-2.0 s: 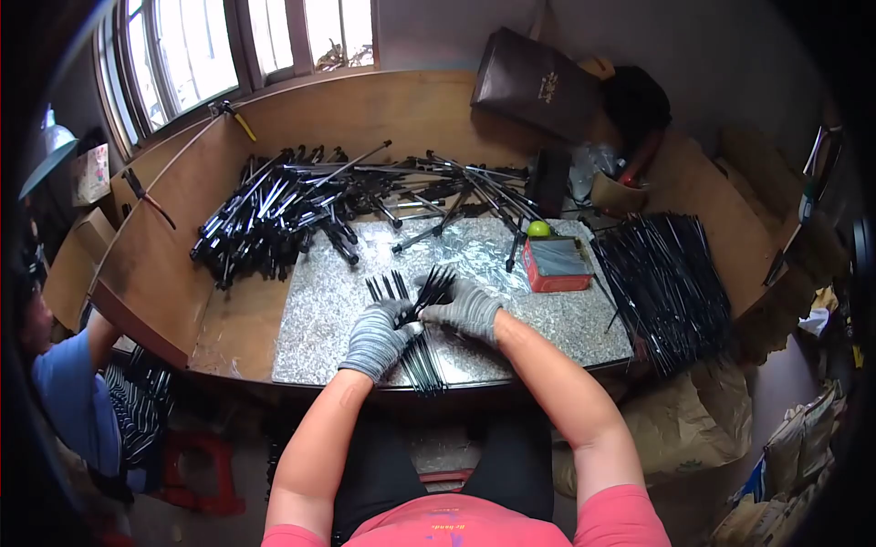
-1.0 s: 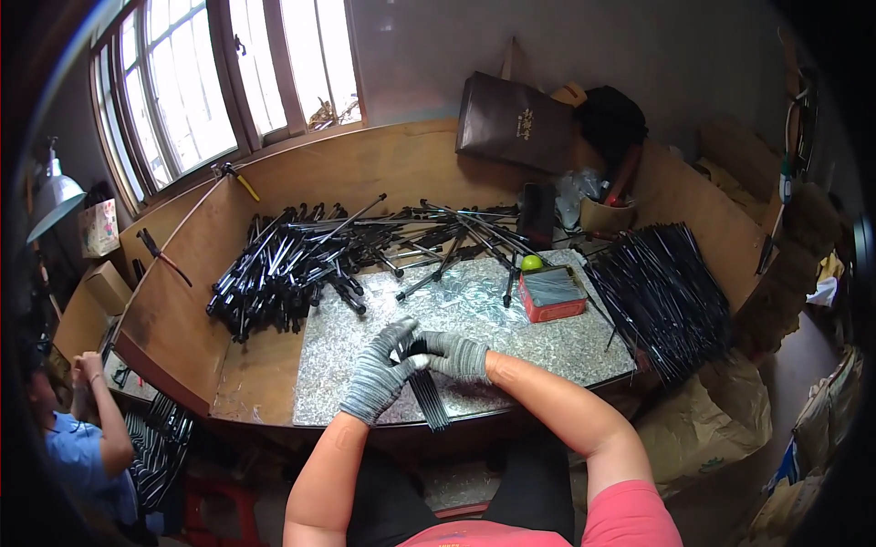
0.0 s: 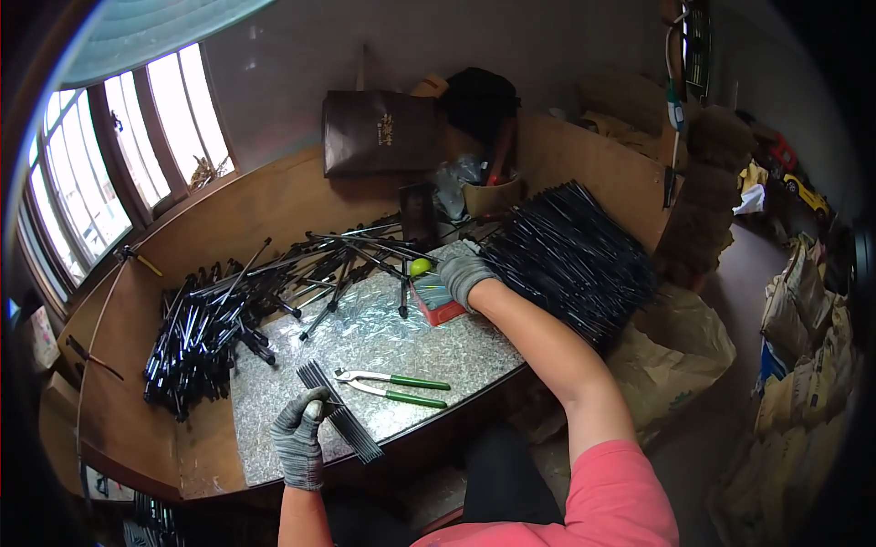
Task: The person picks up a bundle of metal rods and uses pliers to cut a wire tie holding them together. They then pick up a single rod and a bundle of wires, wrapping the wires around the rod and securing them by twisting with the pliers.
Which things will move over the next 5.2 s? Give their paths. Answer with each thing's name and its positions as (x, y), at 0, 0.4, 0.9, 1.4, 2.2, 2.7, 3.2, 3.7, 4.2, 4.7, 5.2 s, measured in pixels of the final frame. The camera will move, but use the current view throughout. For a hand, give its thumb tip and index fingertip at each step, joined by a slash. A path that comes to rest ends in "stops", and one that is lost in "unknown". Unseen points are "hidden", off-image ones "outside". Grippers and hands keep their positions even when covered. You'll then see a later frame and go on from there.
bundle of thin black metal ribs: (339, 413) (337, 412) (327, 416) (329, 414) (332, 412) (335, 412) (338, 411) (336, 418) (342, 457) (338, 484) (328, 498)
short silver tie wire: hidden hidden (330, 394) (344, 385) (348, 390) (338, 402) (321, 409) (339, 428) (395, 514) outside outside
left hand: (317, 403)/(321, 394) (323, 398)/(323, 389) (332, 402)/(331, 387) (331, 404)/(331, 389) (341, 409)/(341, 393) (343, 412)/(346, 393) (353, 409)/(349, 384) (377, 469)/(329, 423) (410, 511)/(372, 468) (390, 539)/(362, 510) outside/(333, 525)
right hand: (434, 264)/(435, 264) (388, 329)/(378, 323) (358, 393)/(343, 382) (368, 379)/(357, 372) (383, 386)/(360, 380) (376, 388)/(351, 387) (353, 408)/(325, 396) (360, 429)/(347, 420) (395, 334)/(388, 322) (439, 263)/(431, 260) (372, 418)/(365, 416)

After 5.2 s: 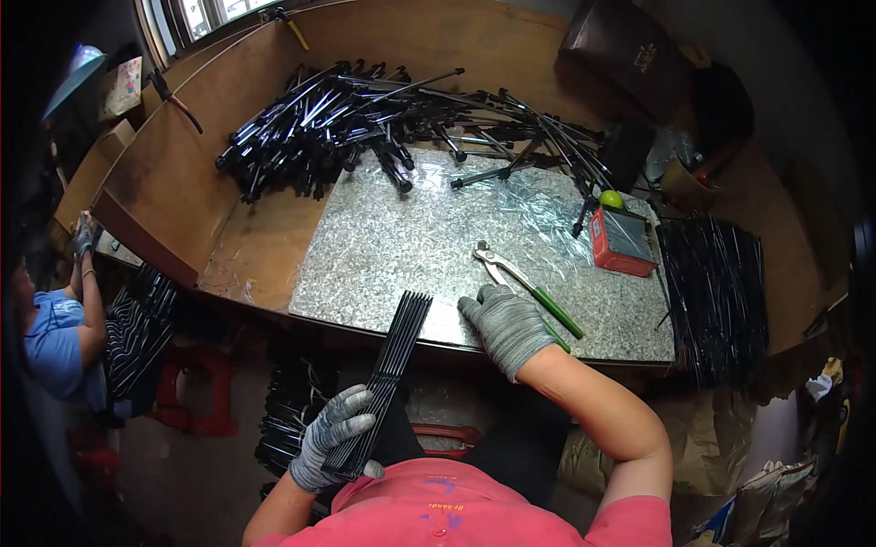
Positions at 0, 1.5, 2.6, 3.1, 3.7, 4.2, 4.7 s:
bundle of thin black metal ribs: (385, 383) (383, 404) (427, 346) (430, 333) (400, 376) (374, 388) (372, 392)
black rod with plastic end fittings: hidden hidden hidden (227, 105) (305, 368) (329, 384) (329, 387)
short silver tie wire: (341, 476) (354, 487) (409, 417) (410, 407) (379, 459) stops
short silver tie wire: hidden hidden (451, 282) (452, 272) (411, 298) (361, 321) (351, 326)
left hand: (386, 476)/(374, 419) (408, 471)/(388, 404) (272, 207)/(248, 188) (207, 109)/(204, 95) (271, 308)/(273, 261) (319, 333)/(319, 290) (318, 334)/(323, 298)
right hand: (482, 317)/(474, 309) (413, 409)/(384, 359) (414, 356)/(406, 356) (418, 348)/(411, 351) (389, 382)/(384, 375) (363, 396)/(360, 389) (362, 398)/(360, 390)

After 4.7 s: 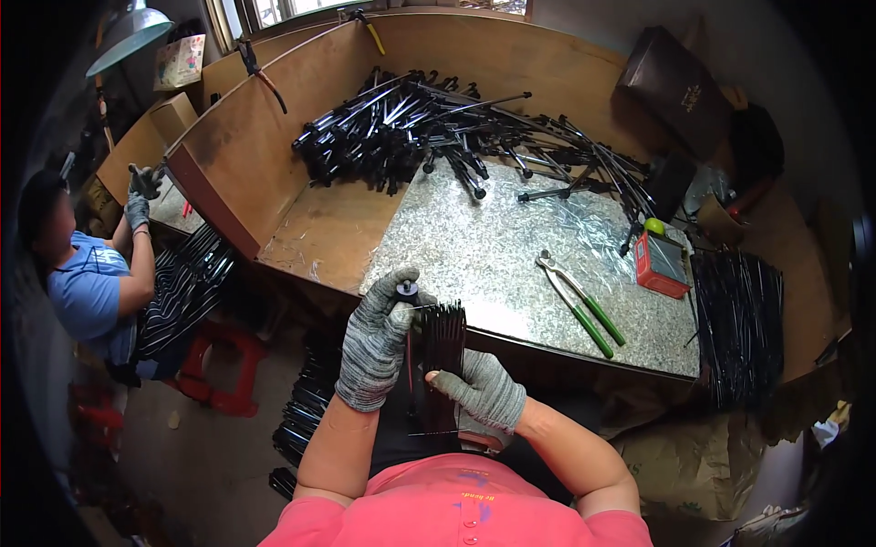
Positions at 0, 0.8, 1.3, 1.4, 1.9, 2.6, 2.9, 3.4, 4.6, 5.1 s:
bundle of thin black metal ribs: (441, 371) (441, 363) (435, 353) (434, 353) (425, 351) (424, 343) (407, 349) (389, 349) (382, 378) (400, 357)
black rod with plastic end fittings: (409, 358) (420, 353) (422, 346) (419, 346) (411, 340) (416, 334) (401, 340) (382, 342) (377, 372) (401, 349)
short silver tie wire: (435, 433) (439, 417) (445, 412) (445, 411) (453, 419) (448, 415) (445, 414) (441, 411) hidden hidden
short silver tie wire: (430, 308) (428, 304) (408, 303) (405, 302) (414, 305) (421, 309) (434, 329) (404, 322) (395, 361) (419, 339)
left hand: (410, 306)/(414, 276) (414, 314)/(419, 279) (422, 314)/(417, 280) (412, 309)/(412, 280) (386, 308)/(410, 290) (426, 330)/(398, 290) (440, 345)/(402, 305) (429, 346)/(394, 318) (431, 378)/(403, 371) (432, 350)/(403, 352)
right hand: (433, 374)/(427, 369) (434, 367)/(428, 357) (425, 358)/(430, 351) (422, 356)/(428, 349) (417, 360)/(420, 358) (414, 362)/(421, 357) (412, 378)/(416, 367) (410, 374)/(410, 364) (410, 384)/(411, 372) (579, 309)/(592, 301)

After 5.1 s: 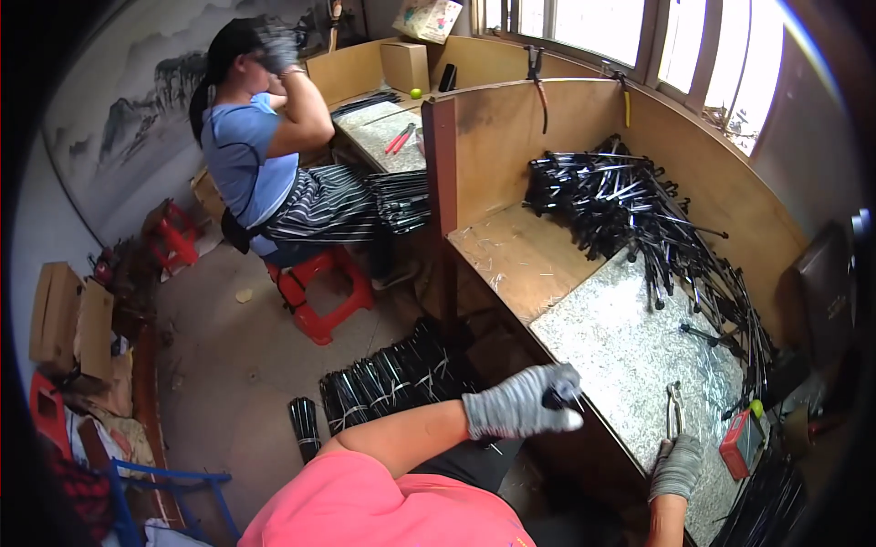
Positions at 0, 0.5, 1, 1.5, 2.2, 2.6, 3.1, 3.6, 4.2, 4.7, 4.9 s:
bundle of thin black metal ribs: (550, 402) (528, 399) (564, 408) (562, 417) (567, 425) (566, 420) (563, 419) (561, 427) (531, 381) (601, 399) (615, 401)
green-handled pliers: (675, 424) (646, 433) (636, 430) (592, 461) (577, 471) (582, 461) (577, 461) (595, 468) (656, 454) (687, 466) (687, 466)
black rod with plastic end fittings: (556, 397) (532, 394) (569, 401) (565, 410) (570, 418) (571, 412) (567, 411) (565, 422) (531, 386) (605, 403) (618, 399)
short silver tie wire: hidden (509, 449) (548, 460) (551, 461) (559, 469) (556, 464) (556, 462) hidden hidden hidden hidden
short silver tie wire: (575, 398) (554, 390) (583, 409) hidden hidden hidden hidden hidden hidden hidden hidden
left hand: (578, 412)/(556, 400) (562, 432)/(552, 406) (586, 440)/(586, 384) (583, 451)/(584, 404) (575, 470)/(582, 424) (584, 463)/(583, 418) (584, 461)/(583, 417) (574, 471)/(585, 436) (500, 263)/(528, 271) (493, 306)/(541, 307) (512, 423)/(574, 384)
right hand: (667, 444)/(679, 444) (650, 454)/(665, 445) (658, 442)/(670, 433) (592, 495)/(603, 476) (575, 506)/(568, 486) (586, 491)/(599, 457) (579, 494)/(590, 478) (621, 483)/(632, 486) (651, 479)/(678, 463) (613, 417)/(570, 424) (627, 388)/(596, 395)

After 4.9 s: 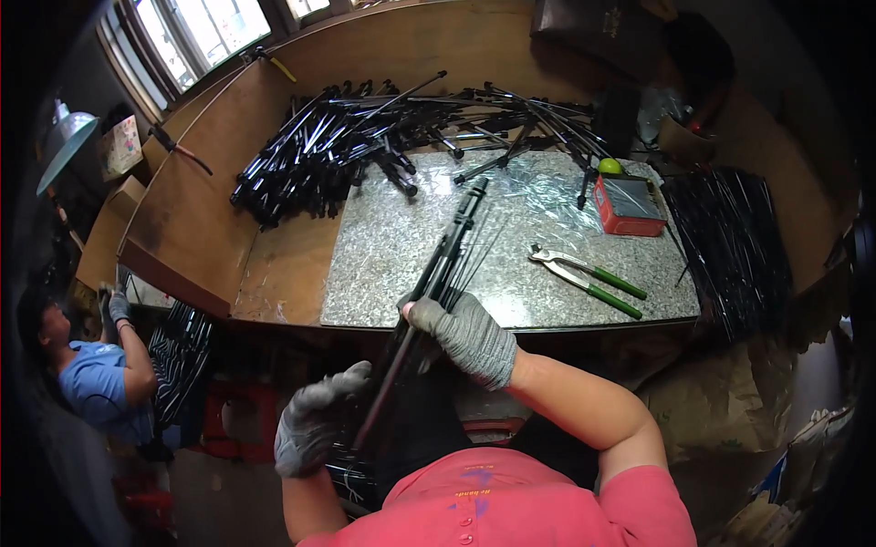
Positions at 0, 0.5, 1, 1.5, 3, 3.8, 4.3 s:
bundle of thin black metal ribs: (418, 321) (383, 379) (395, 376) (390, 375) (369, 364) (365, 366) (362, 365)
black rod with plastic end fittings: (418, 317) (369, 372) (385, 369) (380, 370) (359, 366) (356, 362) (349, 356)
short silver tie wire: hidden hidden (386, 343) (382, 337) hidden (370, 366) hidden
left hand: (295, 449)/(320, 371) (355, 353)/(342, 332) (368, 352)/(356, 328) (357, 351)/(346, 326) (358, 383)/(345, 347) (359, 375)/(342, 349) (354, 366)/(336, 352)
right hand: (407, 306)/(402, 331) (398, 370)/(397, 330) (396, 373)/(389, 353) (389, 364)/(391, 353) (380, 374)/(376, 358) (383, 374)/(376, 357) (375, 377)/(367, 337)

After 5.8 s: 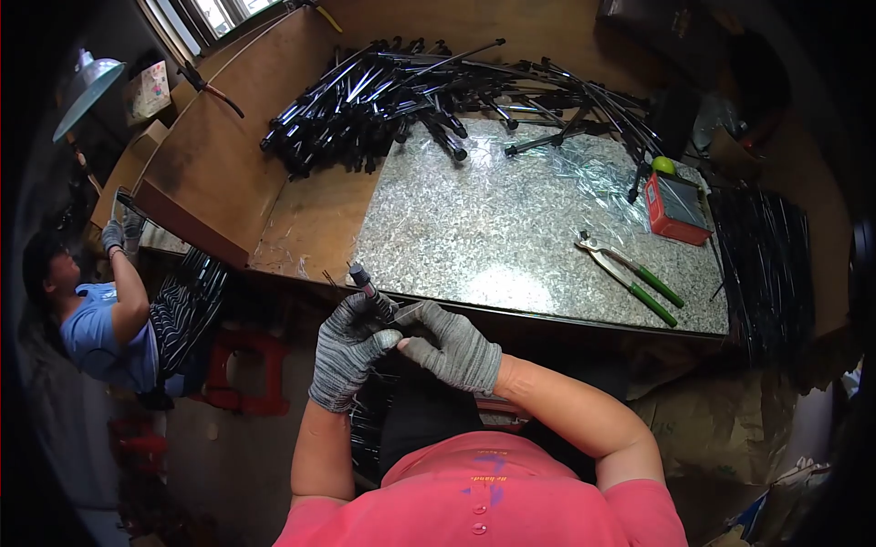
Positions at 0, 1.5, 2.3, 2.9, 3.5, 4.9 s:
bundle of thin black metal ribs: (386, 342) (384, 339) (391, 333) (391, 327) (422, 330) (424, 359)
green-handled pliers: (628, 276) (628, 276) (628, 276) (629, 274) (535, 323) (493, 366)
black rod with plastic end fittings: (385, 316) (373, 323) (379, 320) (381, 318) (417, 323) (417, 353)
short silver tie wire: (405, 313) (393, 315) (399, 321) (415, 321) (435, 322) hidden
left hand: (395, 340)/(379, 297) (402, 326)/(389, 310) (402, 325)/(396, 308) (411, 326)/(402, 315) (451, 334)/(434, 331) (456, 397)/(453, 348)
right hand: (410, 340)/(400, 318) (400, 343)/(403, 331) (405, 351)/(408, 339) (615, 289)/(634, 279) (564, 344)/(571, 319) (499, 404)/(506, 371)

